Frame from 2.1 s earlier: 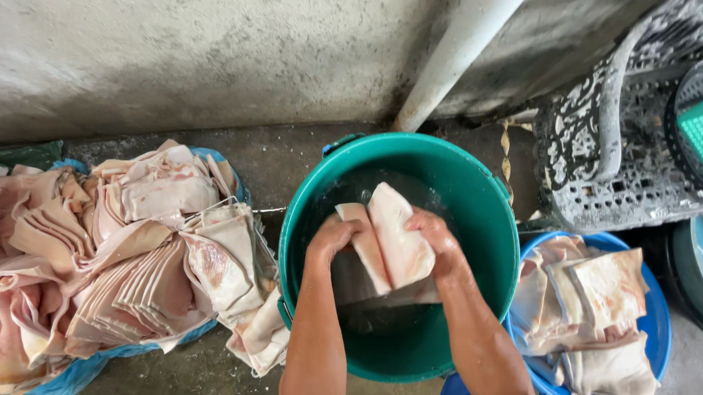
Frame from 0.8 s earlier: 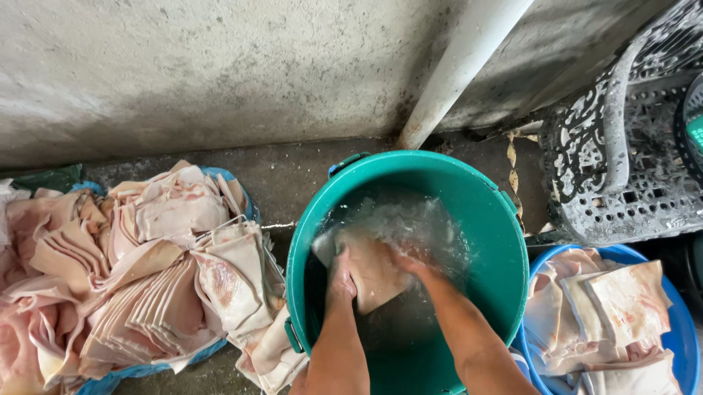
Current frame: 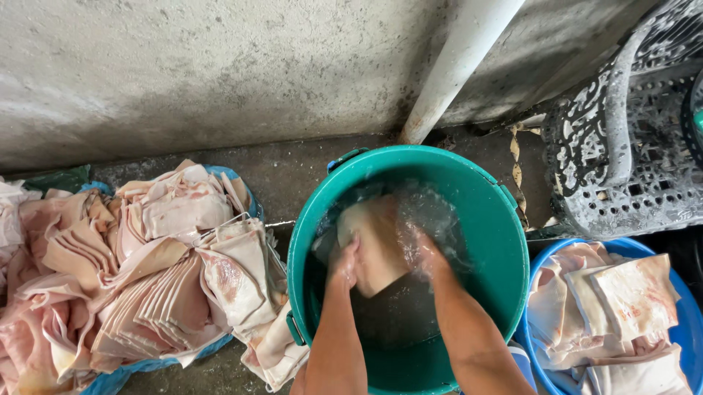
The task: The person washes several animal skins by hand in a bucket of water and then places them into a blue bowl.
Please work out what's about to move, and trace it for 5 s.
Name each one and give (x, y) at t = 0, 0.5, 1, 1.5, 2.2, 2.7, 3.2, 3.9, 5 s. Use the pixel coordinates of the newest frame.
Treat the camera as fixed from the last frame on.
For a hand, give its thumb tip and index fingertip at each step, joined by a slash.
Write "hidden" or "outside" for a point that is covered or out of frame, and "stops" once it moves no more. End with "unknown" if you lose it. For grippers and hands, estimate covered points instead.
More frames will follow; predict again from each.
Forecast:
pale pink animal skin: (376, 244) (384, 254) (374, 262) (376, 237) (368, 212) (347, 225) (338, 229) (327, 238) (340, 243)
pale pink animal skin: hidden hidden hidden hidden hidden hidden hidden (413, 263) (392, 273)
left hand: (358, 236)/(354, 231) (365, 237)/(344, 230) (341, 242)/(352, 241) (370, 232)/(369, 235) (359, 227)/(355, 221) (342, 234)/(333, 234) (329, 237)/(313, 221) (340, 238)/(318, 221) (354, 234)/(378, 241)
right hand: (436, 236)/(422, 232) (402, 238)/(396, 222) (382, 246)/(377, 228) (384, 290)/(391, 281) (394, 287)/(404, 280) (397, 258)/(407, 254) (408, 258)/(420, 256) (419, 250)/(424, 240) (392, 234)/(397, 223)

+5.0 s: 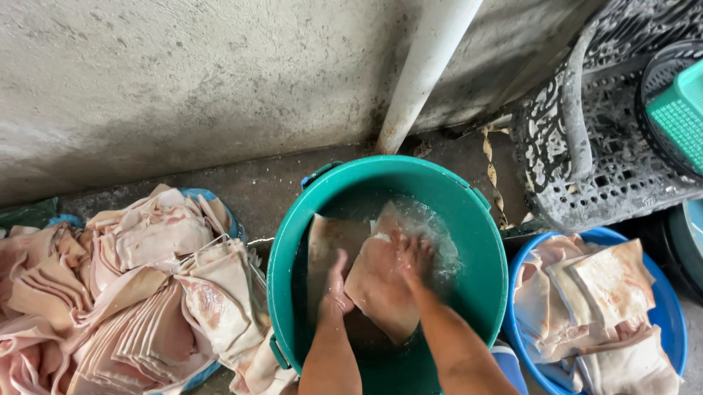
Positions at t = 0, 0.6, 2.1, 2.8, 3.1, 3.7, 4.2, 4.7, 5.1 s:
pale pink animal skin: (382, 285) (368, 276) (365, 267) (357, 272) (361, 270) (362, 270) (364, 269) (338, 257) hidden
animal skin with red stamp: hidden hidden hidden hidden (410, 293) (404, 241) (414, 239) (373, 275) (375, 298)
left hand: (341, 249)/(367, 254) (353, 245)/(359, 250) (345, 267)/(332, 262) (341, 261)/(325, 250) (329, 248)/(307, 231) (338, 266)/(308, 255) (340, 269)/(312, 251) (326, 249)/(331, 258) (341, 253)/(343, 265)
right hand: (381, 246)/(385, 234) (361, 256)/(359, 248) (407, 270)/(411, 269) (405, 274)/(405, 270) (413, 274)/(412, 269) (413, 235)/(421, 222) (417, 239)/(418, 232) (369, 276)/(372, 260) (371, 264)/(374, 245)

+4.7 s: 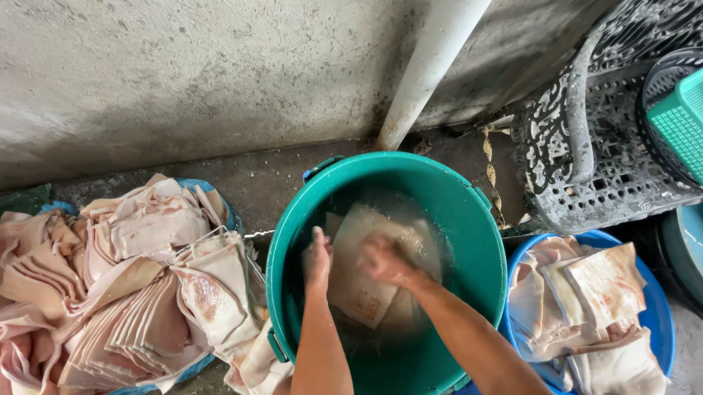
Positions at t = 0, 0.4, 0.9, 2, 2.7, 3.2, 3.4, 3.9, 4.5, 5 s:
pale pink animal skin: (321, 258) hidden hidden (366, 295) (349, 256) (370, 273) (370, 266) (359, 264) (389, 224) (364, 247)
pale pink animal skin: (333, 247) hidden hidden (367, 279) (365, 254) (372, 268) (372, 262) (362, 262) (387, 238) (359, 263)
animal skin with red stamp: (368, 266) (369, 288) (372, 283) (366, 257) (375, 254) (373, 265) (372, 258) (364, 259) (391, 256) (371, 298)
left hand: (321, 238)/(326, 248) (336, 244)/(338, 255) (339, 241)/(338, 250) (339, 248)/(339, 258) (334, 253)/(344, 256) (340, 245)/(342, 255) (341, 239)/(330, 241) (349, 255)/(337, 247) (354, 274)/(349, 245) (333, 286)/(327, 261)
right hand: (363, 266)/(367, 250) (365, 255)/(370, 236) (388, 249)/(391, 234) (388, 247)/(388, 233) (377, 242)/(379, 221) (395, 255)/(402, 244) (396, 246)/(402, 228) (386, 261)/(389, 252) (412, 264)/(411, 243) (412, 259)/(397, 245)

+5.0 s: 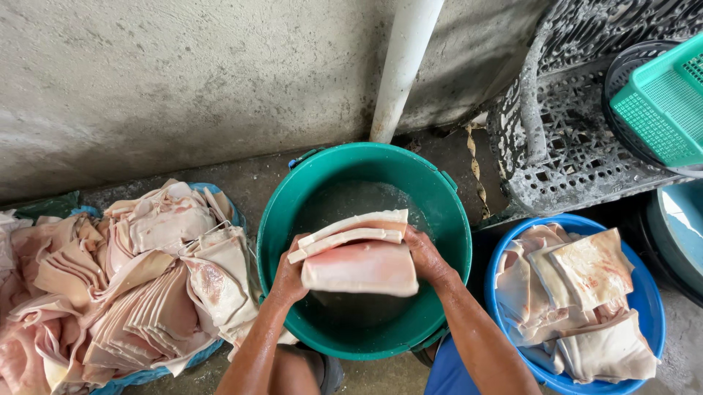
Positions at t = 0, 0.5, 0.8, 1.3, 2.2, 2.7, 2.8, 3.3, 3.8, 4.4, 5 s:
pale pink animal skin: (354, 224) (356, 215) (359, 216) (358, 216) (358, 219) (358, 218) (359, 220) (409, 205) outside (601, 353) (569, 339)
pale pink animal skin: (349, 238) (352, 231) (356, 230) (355, 230) (355, 233) (355, 232) (355, 234) (401, 219) (680, 283) (601, 352) (570, 339)
animal skin with red stamp: (360, 269) (357, 265) (360, 263) (360, 263) (359, 266) (358, 265) (358, 267) (397, 259) (641, 321) (609, 357) (570, 337)
left hand: (326, 257)/(321, 235) (331, 261)/(327, 237) (336, 264)/(329, 238) (340, 270)/(329, 238) (340, 269)/(327, 239) (337, 266)/(326, 234) (336, 262)/(325, 232) (367, 243)/(359, 211) (614, 286)/(627, 239) (596, 316)/(590, 305) (544, 335)/(576, 319)
right hand: (397, 234)/(384, 223) (383, 260)/(382, 229) (383, 258)/(381, 231) (383, 258)/(380, 232) (381, 260)/(378, 231) (381, 258)/(379, 231) (381, 258)/(380, 230) (426, 255)/(433, 219) (643, 334)/(689, 308) (618, 374)/(615, 364) (545, 340)/(569, 343)

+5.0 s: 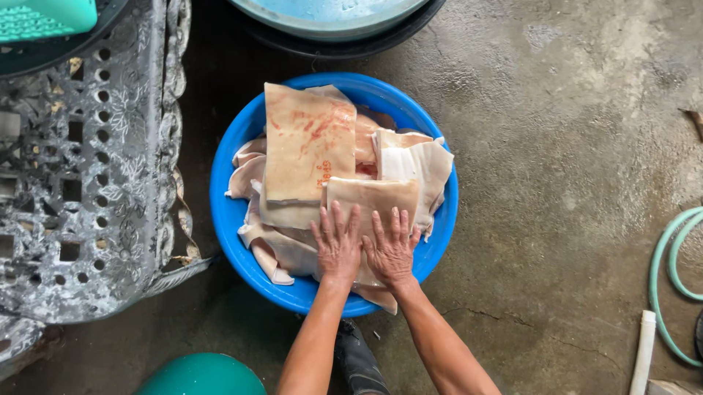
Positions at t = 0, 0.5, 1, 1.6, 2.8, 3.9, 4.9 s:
pale pink animal skin: (370, 225) (358, 245) stops
pale pink animal skin: (370, 223) (358, 242) stops
animal skin with red stamp: (370, 219) (359, 240) stops
left hand: (362, 237)/(348, 203) (355, 235)/(352, 204) (251, 296)/(219, 252) outside outside outside outside
right hand: (368, 240)/(381, 215) (358, 239)/(376, 206) (258, 318)/(283, 248) outside outside outside outside

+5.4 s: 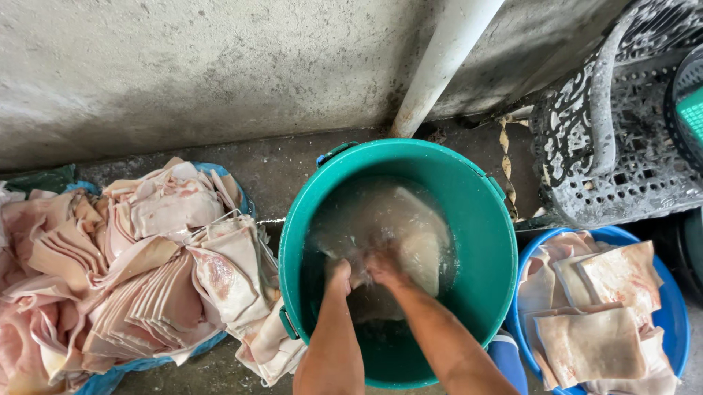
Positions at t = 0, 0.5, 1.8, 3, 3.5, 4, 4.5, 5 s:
pale pink animal skin: (360, 247) (370, 245) (354, 216) (362, 228) (367, 222) stops
pale pink animal skin: hidden hidden hidden (403, 261) (391, 269) (370, 284) (352, 283) (376, 258)
left hand: (350, 252)/(347, 251) (359, 255)/(363, 253) (336, 223)/(327, 222) (323, 237)/(304, 244) (390, 255)/(374, 252) (381, 268)/(376, 265) (370, 272)/(364, 263) (376, 253)/(374, 240)
right hand: (362, 251)/(364, 241) (366, 244)/(366, 233) (394, 275)/(400, 272) (418, 243)/(417, 233) (367, 288)/(361, 283) (385, 247)/(402, 233) (374, 268)/(390, 240) (375, 245)/(376, 223)

